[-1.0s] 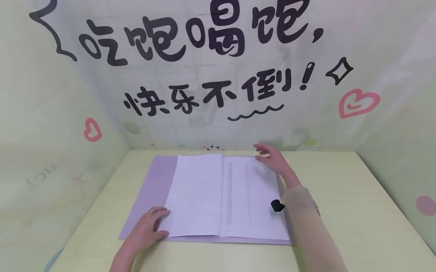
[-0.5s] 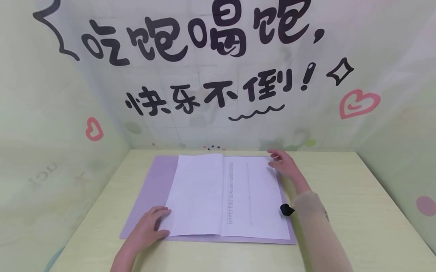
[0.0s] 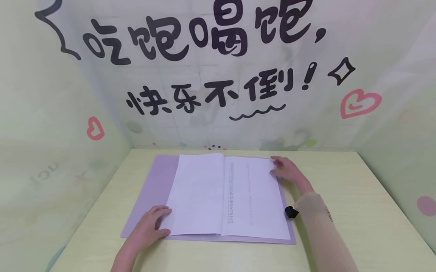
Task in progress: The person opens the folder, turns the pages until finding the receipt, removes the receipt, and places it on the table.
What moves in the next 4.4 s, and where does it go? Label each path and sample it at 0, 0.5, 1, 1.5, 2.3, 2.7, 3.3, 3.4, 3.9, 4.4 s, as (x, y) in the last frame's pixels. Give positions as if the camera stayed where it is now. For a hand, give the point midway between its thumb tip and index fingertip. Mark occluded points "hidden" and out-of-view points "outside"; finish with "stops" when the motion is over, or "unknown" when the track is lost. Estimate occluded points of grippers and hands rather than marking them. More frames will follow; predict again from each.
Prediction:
white printed page: (253, 196) (253, 196) (253, 196) (253, 196) (254, 192) (250, 187) (238, 184) (237, 183) (217, 186) (202, 190)
right hand: (265, 164) (265, 167) (264, 169) (264, 165) (263, 158) (257, 148) (238, 135) (235, 134) (206, 136) (190, 144)

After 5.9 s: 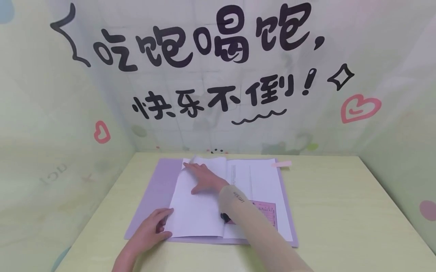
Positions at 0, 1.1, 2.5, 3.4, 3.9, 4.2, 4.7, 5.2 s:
pink receipt: (259, 213) (259, 213) (259, 213) (255, 206) (273, 195) (288, 189) (302, 182) (309, 184)
right hand: (182, 177) (200, 176) (265, 211) (269, 201) (285, 187) (300, 181) (315, 176) (321, 179)

